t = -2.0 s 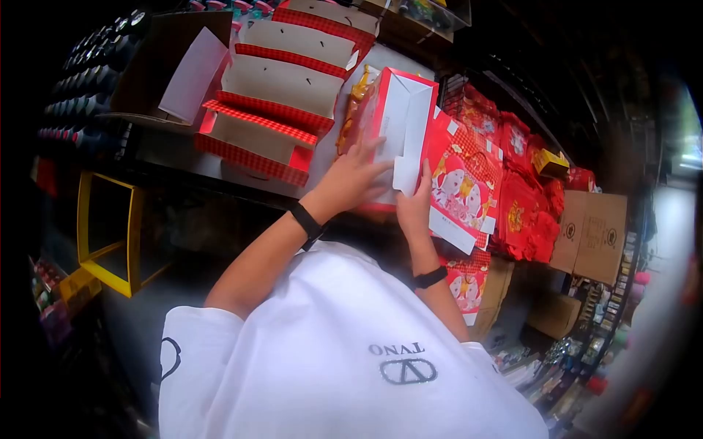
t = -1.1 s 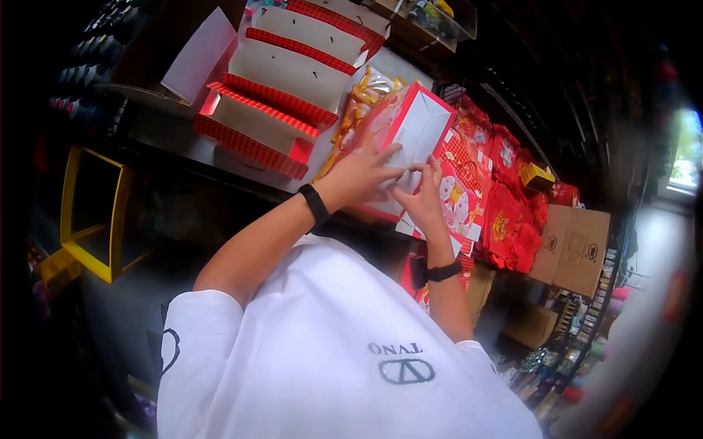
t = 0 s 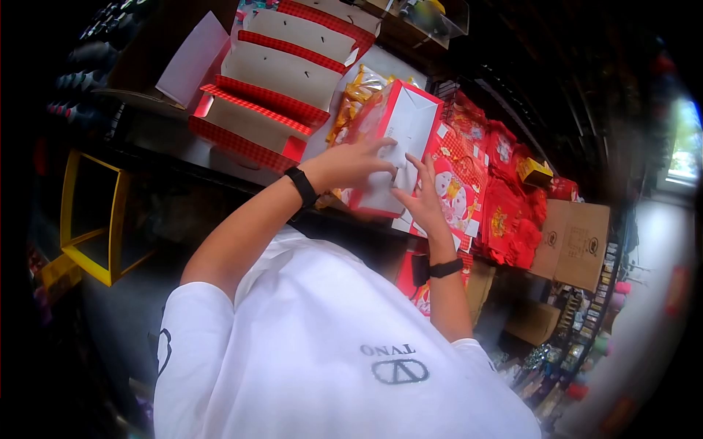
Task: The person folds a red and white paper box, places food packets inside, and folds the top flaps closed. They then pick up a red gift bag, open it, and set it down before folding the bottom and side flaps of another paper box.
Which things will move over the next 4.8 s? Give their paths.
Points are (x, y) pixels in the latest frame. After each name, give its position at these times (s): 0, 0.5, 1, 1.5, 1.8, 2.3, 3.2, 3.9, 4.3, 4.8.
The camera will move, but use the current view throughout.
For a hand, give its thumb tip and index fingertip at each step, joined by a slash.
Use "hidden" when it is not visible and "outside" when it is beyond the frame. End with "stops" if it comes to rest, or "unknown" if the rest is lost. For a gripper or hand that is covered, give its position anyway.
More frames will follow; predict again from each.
red and white gift box: (392, 145) (397, 147) (399, 149) (394, 144) (391, 147) (395, 149) (395, 148) (391, 147) (387, 138) (444, 162)
left hand: (363, 191)/(390, 172) (378, 192)/(379, 134) (381, 192)/(374, 142) (377, 184)/(371, 137) (379, 184)/(371, 133) (377, 184)/(368, 136) (379, 184)/(370, 137) (375, 180)/(368, 137) (379, 165)/(359, 133) (415, 199)/(445, 158)
right hand: (393, 192)/(408, 157) (397, 190)/(429, 153) (393, 190)/(424, 154) (407, 179)/(439, 162) (388, 177)/(428, 157) (392, 181)/(428, 155) (394, 180)/(425, 157) (385, 185)/(418, 167) (382, 179)/(397, 164) (440, 208)/(430, 192)

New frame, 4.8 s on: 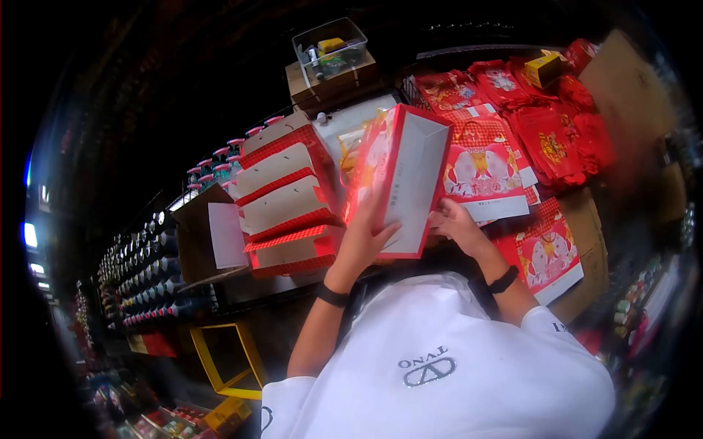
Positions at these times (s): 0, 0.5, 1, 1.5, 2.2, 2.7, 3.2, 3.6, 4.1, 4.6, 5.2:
red and white gift box: (400, 179) (473, 153) (479, 122) (400, 94) (444, 162) (441, 187) (405, 264) (332, 301) (305, 268) (297, 272) (238, 312)
left hand: (398, 227)/(385, 183) (462, 241)/(482, 202) (429, 209)/(391, 165) (354, 204)/(352, 184) (398, 222)/(372, 194) (410, 254)/(373, 212) (358, 322)/(349, 295) (307, 341)/(292, 324) (285, 312)/(276, 302) (277, 310)/(261, 302) (214, 339)/(214, 330)
right hand: (428, 215)/(425, 202) (483, 189)/(520, 167) (529, 188)/(517, 173) (517, 195)/(502, 167) (538, 197)/(519, 174) (514, 221)/(503, 201) (447, 294)/(448, 263) (374, 323)/(367, 311) (355, 279)/(347, 268) (358, 288)/(348, 256) (284, 325)/(267, 299)

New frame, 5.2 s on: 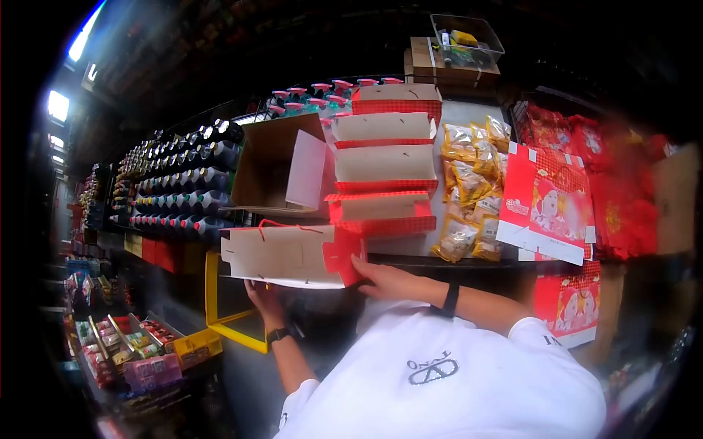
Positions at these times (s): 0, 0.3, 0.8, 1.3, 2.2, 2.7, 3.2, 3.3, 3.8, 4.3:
red and white gift box: (291, 256) (269, 240) (273, 223) (287, 232) (270, 229) stops
red checkered open gift box: (381, 212) (381, 212) (381, 212) (381, 212) (382, 217) (360, 215) (361, 218) stops
red checkered open gift box: (384, 169) (384, 169) (384, 169) (384, 169) (384, 169) (388, 174) (364, 175) stops
left hand: (251, 276)/(254, 265) (223, 255)/(228, 245) (231, 238)/(230, 232) (242, 242)/(240, 241) (308, 238)/(295, 222) (331, 223)/(313, 204) (340, 243)/(324, 218) (338, 242)/(323, 223) (327, 235)/(314, 222) (321, 260)/(311, 247)
right hand: (362, 289)/(352, 256) (306, 280)/(308, 247) (300, 255)/(305, 223) (301, 251)/(314, 236) (426, 209)/(425, 209) (445, 191)/(446, 189) (427, 190)/(424, 195) (427, 201)/(423, 208) (441, 178)/(436, 182) (418, 132)/(413, 142)

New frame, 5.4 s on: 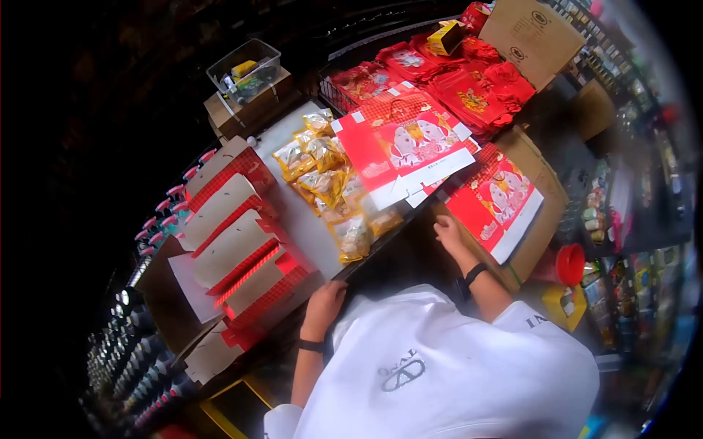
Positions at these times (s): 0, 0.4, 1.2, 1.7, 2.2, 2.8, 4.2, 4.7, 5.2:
red and white gift box: (403, 143) (402, 147) (396, 157) (341, 191) (332, 194) (341, 196) (343, 190) (347, 184) (314, 210)
left hand: (344, 293)/(345, 287) (391, 268)/(386, 260) (367, 221)/(332, 195) (297, 225)/(297, 223) (272, 249)/(270, 245) (314, 244)/(277, 234) (290, 266)/(314, 243) (282, 258)/(292, 247) (266, 270)/(231, 265)
right hand: (433, 223)/(437, 215) (469, 160)/(471, 164) (487, 153)/(477, 148) (473, 154)/(454, 161) (447, 163)/(429, 166) (461, 164)/(446, 162) (456, 154)/(440, 156) (449, 160)/(437, 165) (429, 202)/(409, 176)

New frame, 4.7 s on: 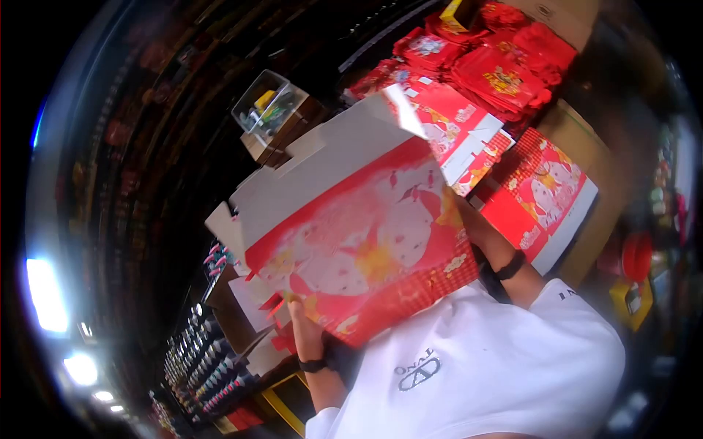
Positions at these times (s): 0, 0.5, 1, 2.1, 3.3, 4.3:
red and white gift box: (351, 219) (331, 246) (355, 223) (345, 250) (354, 241) (343, 229)
left hand: (286, 301)/(300, 287) (274, 311)/(255, 303) (273, 308)/(260, 297) (357, 281)/(319, 251) (350, 271)/(345, 279) (377, 266)/(335, 246)
right hand: (434, 196)/(427, 200) (399, 257)/(390, 221) (443, 213)/(435, 200) (389, 263)/(386, 253) (383, 253)/(403, 249) (387, 249)/(391, 245)

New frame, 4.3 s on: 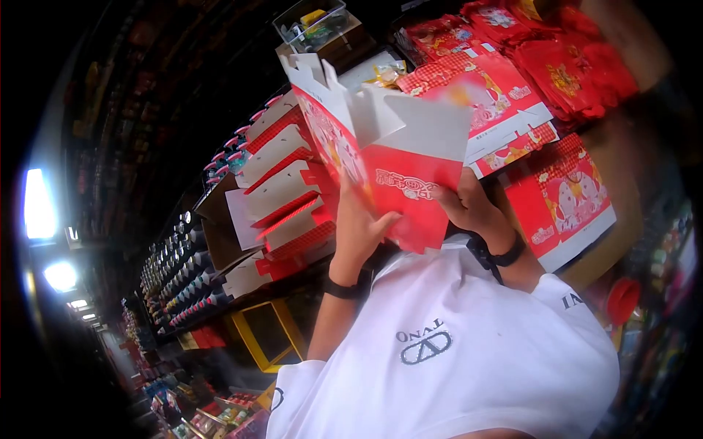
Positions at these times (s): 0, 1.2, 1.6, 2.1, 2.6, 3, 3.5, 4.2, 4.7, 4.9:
red and white gift box: (379, 154) (379, 159) (409, 144) (405, 147) (339, 130) (370, 134) (369, 136) (344, 152) (346, 158) (364, 153)
left hand: (401, 207)/(361, 173) (364, 192)/(374, 205) (377, 197)/(367, 194) (396, 228)/(387, 202) (357, 212)/(369, 204) (376, 215)/(375, 211) (370, 212)/(368, 205) (311, 201)/(334, 177) (330, 202)/(357, 190) (306, 201)/(337, 183)
right hand: (428, 188)/(429, 187) (401, 217)/(411, 204) (415, 204)/(414, 186) (420, 214)/(413, 202) (408, 213)/(425, 197) (403, 216)/(406, 196) (394, 228)/(396, 215) (394, 261)/(404, 247) (412, 236)/(417, 227) (433, 241)/(440, 238)

